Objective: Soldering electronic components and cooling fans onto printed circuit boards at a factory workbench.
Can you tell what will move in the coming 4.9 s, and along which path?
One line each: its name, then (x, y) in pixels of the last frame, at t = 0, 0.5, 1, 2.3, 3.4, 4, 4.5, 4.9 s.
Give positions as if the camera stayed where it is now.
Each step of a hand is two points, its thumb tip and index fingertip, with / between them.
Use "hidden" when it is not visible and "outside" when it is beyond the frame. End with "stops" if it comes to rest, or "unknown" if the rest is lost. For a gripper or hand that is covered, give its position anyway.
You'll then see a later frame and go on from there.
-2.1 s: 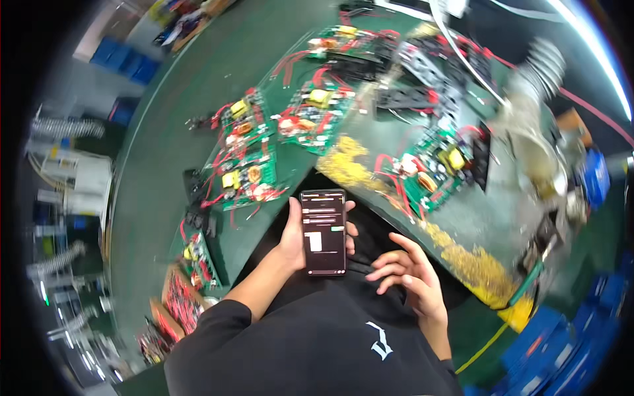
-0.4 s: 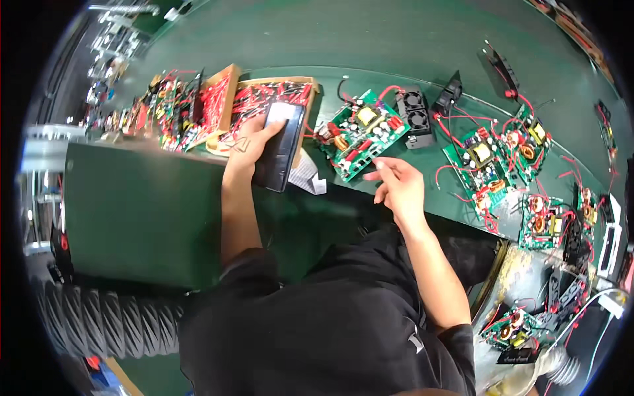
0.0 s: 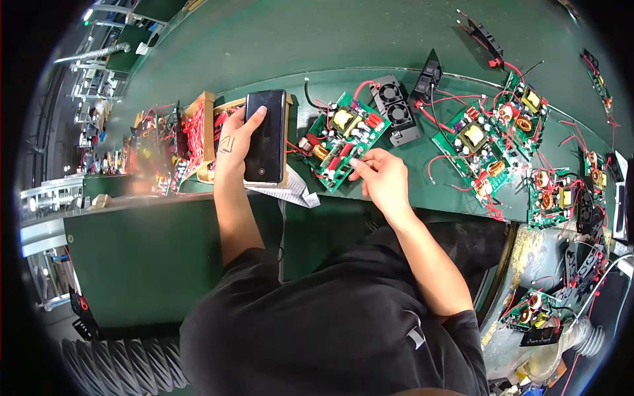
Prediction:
black smartphone: (265, 136) (296, 117) (319, 119) (403, 262) stops
green circuit board with wires: (342, 140) (366, 168) (366, 173) (355, 193) (486, 338) (481, 335) stops
black dual-fan panel: (395, 109) (400, 112) (403, 116) hidden (490, 364) stops
left hand: (263, 106)/(265, 107) (302, 94)/(283, 91) (313, 104)/(303, 89) (321, 189)/(330, 102) (496, 343)/(503, 341) (497, 333)/(511, 331) (524, 361)/(522, 369) (552, 345)/(553, 340)
right hand: (355, 161)/(359, 165) (394, 179)/(391, 181) (380, 193)/(392, 184) (375, 287)/(388, 255) outside (454, 389)/(469, 395) (461, 386)/(470, 393) outside

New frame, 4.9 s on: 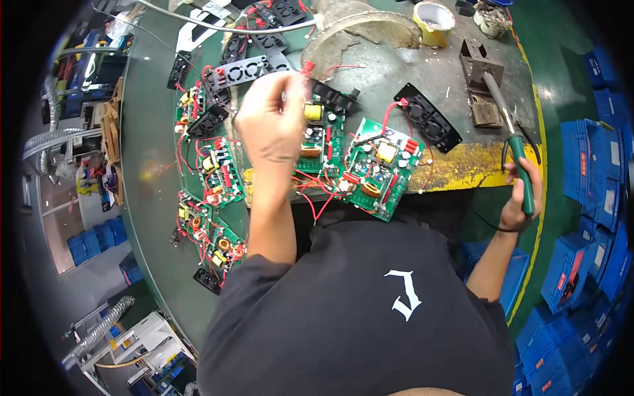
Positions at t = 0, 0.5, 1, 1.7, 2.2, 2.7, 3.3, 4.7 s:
green-handled soldering iron: (515, 142) (530, 165) (536, 156) (528, 211) (534, 203) (522, 155) (508, 185) (490, 211)
silver solder wire: hidden (226, 132) (224, 145) (286, 116) (249, 136) (285, 229) (287, 253) (345, 154)
left hand: (300, 80)/(300, 80) (216, 123)/(222, 111) (209, 146)/(212, 142) (369, 184)/(387, 168) (363, 212)/(374, 206) (342, 256)/(345, 253) (326, 277)/(328, 276) (402, 161)/(404, 156)
right hand: (519, 181)/(523, 158) (544, 206)/(541, 186) (556, 197)/(552, 174) (545, 258)/(542, 226) (547, 238)/(542, 216) (549, 187)/(538, 165) (537, 214)/(529, 190) (518, 243)/(508, 224)

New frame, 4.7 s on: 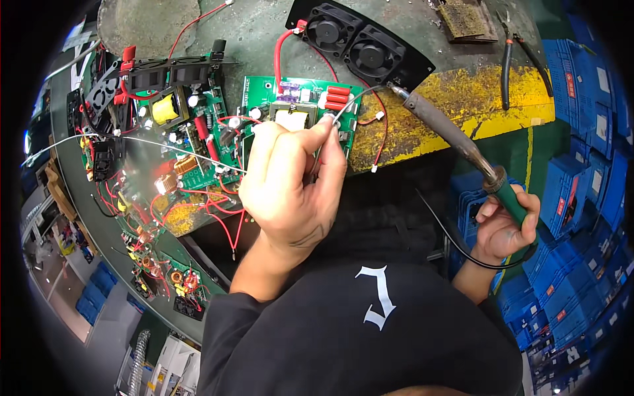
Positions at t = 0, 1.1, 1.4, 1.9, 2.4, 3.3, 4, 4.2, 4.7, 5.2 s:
green-handled soldering iron: (496, 182) (496, 178) (494, 178) (495, 178) (503, 171) (531, 76) (503, 66) (503, 63) (501, 55) (511, 102)
silver solder wire: (218, 163) (219, 163) (219, 162) (220, 164) (211, 203) (186, 237) stops
green circuit board with fans: (117, 258) (117, 258) (117, 258) (117, 258) (117, 258) (117, 258) (190, 314) (189, 313) (211, 319) (193, 350)
left hand: (326, 132)/(324, 127) (330, 130)/(326, 126) (329, 127)/(327, 123) (332, 130)/(328, 125) (300, 216)/(296, 207) (190, 266)/(164, 258) (194, 310)/(195, 315) (198, 314)/(197, 315) (223, 317)/(220, 319) (197, 297)/(188, 296)
right hand: (536, 220)/(520, 192) (537, 216)/(520, 188) (537, 216)/(520, 188) (536, 219)/(519, 191) (536, 214)/(524, 184) (570, 131)/(548, 94) (562, 125)/(533, 81) (565, 121)/(537, 76) (561, 107)/(532, 64) (554, 150)/(534, 116)

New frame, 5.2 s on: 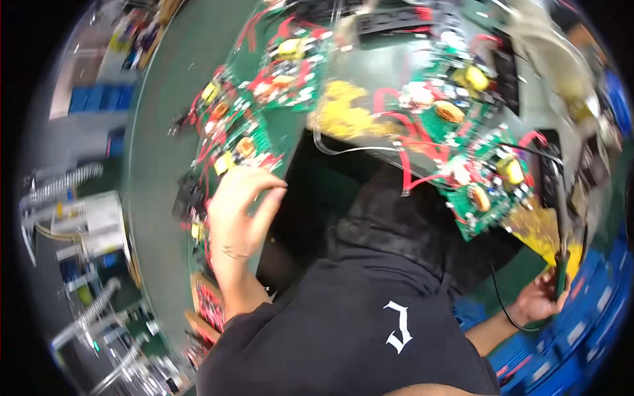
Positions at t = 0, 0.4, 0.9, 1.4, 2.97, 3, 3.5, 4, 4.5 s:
green-handled soldering iron: (562, 257) (543, 299) (543, 303) (553, 254) (567, 219) (565, 217) (570, 210) (574, 193) (573, 190)
left hand: (281, 192)/(277, 181) (358, 48)/(385, 45) (501, 145)/(527, 125) (517, 175)/(521, 173) (521, 180)/(527, 175) (522, 181)/(527, 176) (531, 180)/(537, 177) (528, 176)/(534, 171) (529, 179)/(532, 178)
right hand: (566, 295)/(567, 272) (540, 333)/(547, 313) (541, 343)/(547, 318) (551, 296)/(553, 271) (547, 250)/(559, 234) (545, 250)/(557, 234) (545, 235)/(560, 225) (555, 215)/(568, 206) (560, 218)/(569, 205)

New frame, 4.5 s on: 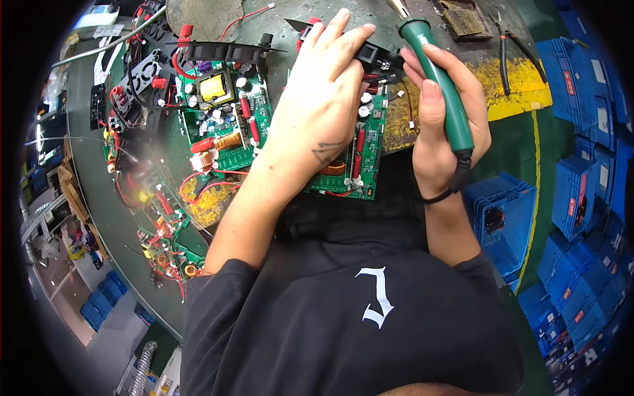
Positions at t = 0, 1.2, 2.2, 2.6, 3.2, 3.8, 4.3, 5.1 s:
green-handled soldering iron: (415, 30) (439, 37) (478, 171) (474, 170) stops
left hand: (361, 82)/(359, 80) (361, 80)/(361, 70) (361, 86)/(369, 74) (384, 89)/(378, 84) (354, 85)/(358, 76) (361, 87)/(360, 81) (357, 85)/(364, 73) (360, 82)/(368, 70)
right hand: (431, 83)/(435, 50) (461, 93)/(460, 59) (520, 227)/(503, 188) (516, 228)/(499, 187) stops

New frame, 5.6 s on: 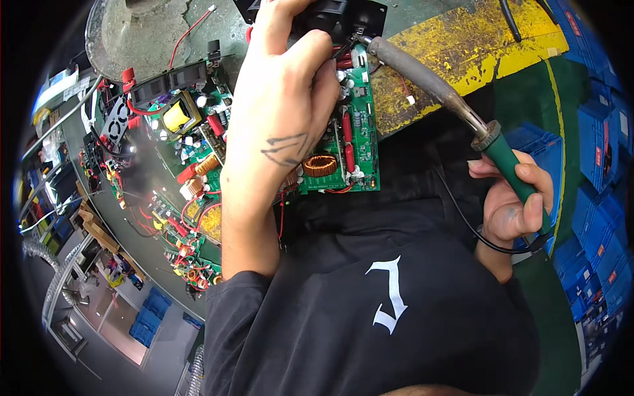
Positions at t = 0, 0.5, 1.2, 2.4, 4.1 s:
green-handled soldering iron: (487, 138) (487, 147) (489, 139) (512, 150) hidden
right hand: (543, 206)/(520, 160) (537, 224)/(517, 175) (542, 204)/(522, 166) (553, 224)/(543, 177) unknown

